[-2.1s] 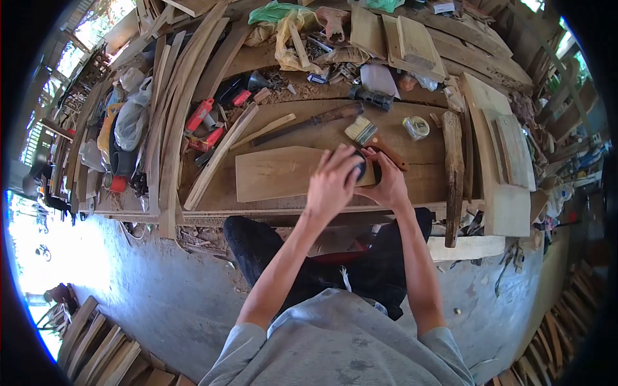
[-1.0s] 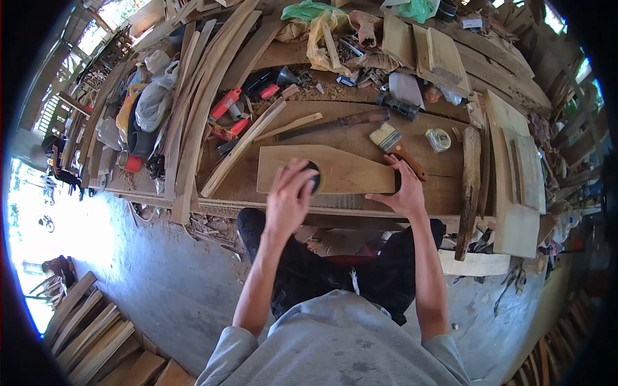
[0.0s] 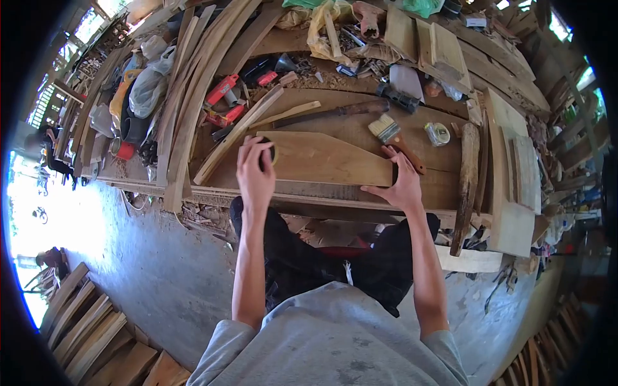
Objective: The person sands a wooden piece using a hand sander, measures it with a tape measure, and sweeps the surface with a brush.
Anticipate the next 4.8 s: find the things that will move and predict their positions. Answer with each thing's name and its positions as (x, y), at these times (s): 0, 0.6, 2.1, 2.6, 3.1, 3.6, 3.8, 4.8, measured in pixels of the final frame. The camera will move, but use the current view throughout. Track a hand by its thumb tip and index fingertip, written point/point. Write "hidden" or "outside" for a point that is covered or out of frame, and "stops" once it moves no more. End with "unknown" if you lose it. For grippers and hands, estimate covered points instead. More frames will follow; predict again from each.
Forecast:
round black hand sander: (264, 154) (280, 141) (270, 147) (348, 162) (386, 171) (309, 159) (388, 174) (281, 153)
left hand: (263, 149)/(268, 142) (281, 135)/(286, 130) (272, 141)/(276, 136) (349, 165)/(354, 159) (384, 168)/(390, 164) (311, 156)/(317, 149) (382, 173)/(389, 168) (284, 150)/(288, 143)

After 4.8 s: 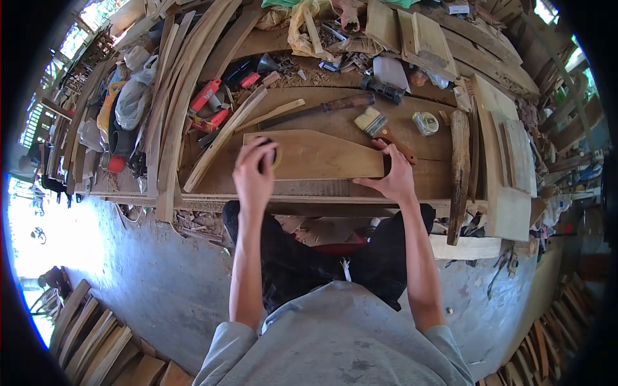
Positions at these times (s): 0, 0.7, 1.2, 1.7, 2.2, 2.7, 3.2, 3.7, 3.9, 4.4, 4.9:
round black hand sander: (267, 154) (360, 169) (270, 144) (267, 155) (320, 162) (346, 142) (286, 142) (266, 155) (347, 164) (300, 154) (371, 170)
tapered wooden board: (313, 156) (309, 153) (312, 155) (312, 156) (302, 150) (304, 155) (314, 155) (313, 156) (307, 155) (316, 157) (311, 156)
left hand: (270, 151)/(274, 143) (360, 175)/(368, 173) (277, 143)/(282, 137) (263, 149)/(267, 141) (324, 168)/(331, 163) (354, 144)/(359, 138) (293, 144)/(299, 138) (269, 152)/(273, 145) (351, 167)/(358, 161) (302, 155)/(308, 148) (366, 168)/(369, 162)

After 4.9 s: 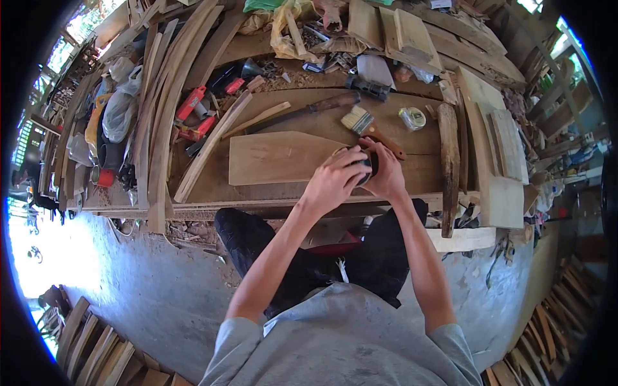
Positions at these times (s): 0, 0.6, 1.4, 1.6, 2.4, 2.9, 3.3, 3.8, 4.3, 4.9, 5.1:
round black hand sander: (360, 168) (248, 156) (250, 161) (245, 152) (349, 168) (307, 143) (255, 148) (297, 165) (278, 151) (304, 153) (220, 161)
tapered wooden board: (299, 158) (302, 158) (301, 157) (300, 157) (297, 156) (312, 159) (303, 159) (309, 157) (308, 157) (316, 159) (301, 160)
left hand: (355, 167)/(358, 160) (253, 154)/(257, 146) (251, 162)/(255, 154) (250, 152)/(254, 144) (346, 172)/(353, 166) (313, 150)/(320, 144) (263, 150)/(268, 144) (301, 168)/(307, 162) (279, 152)/(286, 144) (306, 155)/(313, 149) (223, 155)/(227, 149)

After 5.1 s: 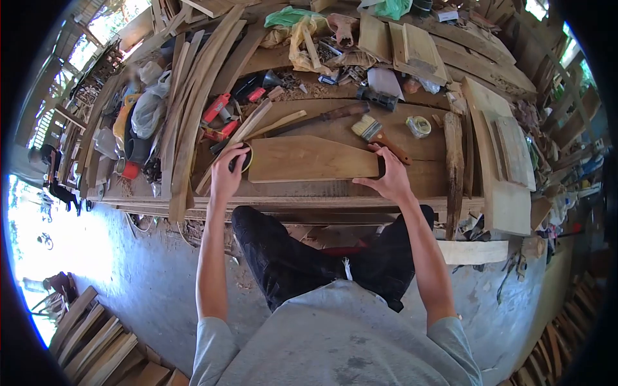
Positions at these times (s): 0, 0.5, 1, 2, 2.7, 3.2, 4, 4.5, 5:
round black hand sander: (240, 158) (236, 171) stops
tapered wooden board: (313, 160) (319, 161) (325, 169) stops
tape measure with yellow button: (419, 126) (418, 127) (410, 122) (353, 181) (387, 175) (424, 169) (391, 187) (410, 169) (411, 167)
left hand: (243, 154)/(247, 149) (295, 174)/(286, 140) (331, 194)/(326, 137) (322, 178)/(327, 184) (290, 183)/(298, 193) (229, 180)/(235, 189) (361, 188)/(367, 193) (258, 186)/(260, 196) (252, 188)/(252, 197)
right hand: (354, 180)/(374, 151) (399, 127)/(415, 111) (397, 125)/(416, 109) (330, 181)/(349, 161) (370, 170)/(380, 159) (411, 164)/(420, 157) (361, 186)/(391, 167) (393, 168)/(411, 156) (397, 164)/(413, 153)

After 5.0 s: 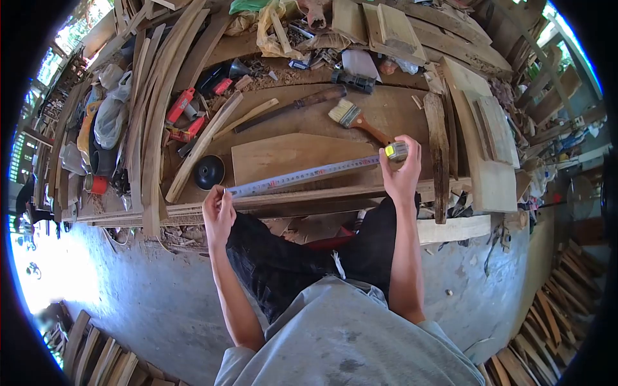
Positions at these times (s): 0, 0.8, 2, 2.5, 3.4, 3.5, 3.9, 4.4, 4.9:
tape measure with yellow button: (396, 152) (392, 156) (397, 155) (391, 162) (393, 161) (405, 151) (390, 139) (336, 116) (342, 111)
left hand: (227, 190)/(228, 200) (223, 186)/(227, 191) (215, 153)/(214, 160) (233, 145)/(228, 152) (227, 132)/(223, 141) (218, 131)/(216, 141) (229, 142)/(226, 150) (235, 136)/(231, 146) (244, 117)/(238, 125)
right hand: (382, 150)/(399, 138) (379, 155)/(396, 143) (384, 153)/(399, 142) (378, 161)/(393, 150) (379, 160)/(396, 149) (391, 147)/(408, 138) (377, 138)/(392, 127) (325, 121)/(338, 105) (327, 114)/(343, 97)

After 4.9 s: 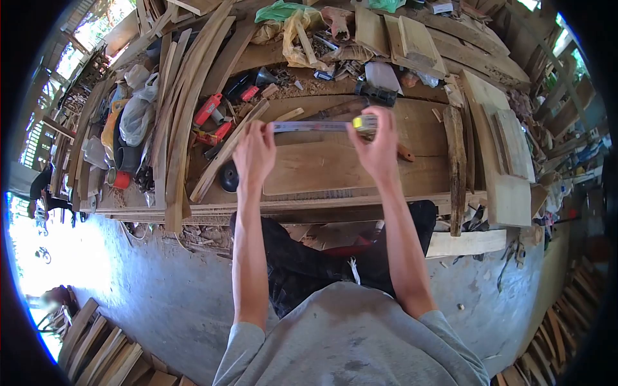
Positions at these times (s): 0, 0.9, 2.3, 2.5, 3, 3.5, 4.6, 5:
tape measure with yellow button: (365, 124) (411, 164) (424, 167) (414, 164) (413, 159) (411, 160) (420, 161) (411, 160)
left hand: (271, 125)/(265, 132) (327, 136)/(318, 138) (253, 174)/(247, 179) (259, 171)/(253, 178) (260, 158)/(254, 164) (261, 155)/(255, 160) (324, 129)/(314, 132) (331, 138)/(324, 141)
right hand: (350, 125)/(366, 110) (401, 158)/(416, 151) (411, 164)/(424, 152) (402, 163)/(413, 151) (401, 158)/(414, 146) (399, 159)/(413, 147) (406, 155)/(426, 147) (396, 158)/(419, 145)

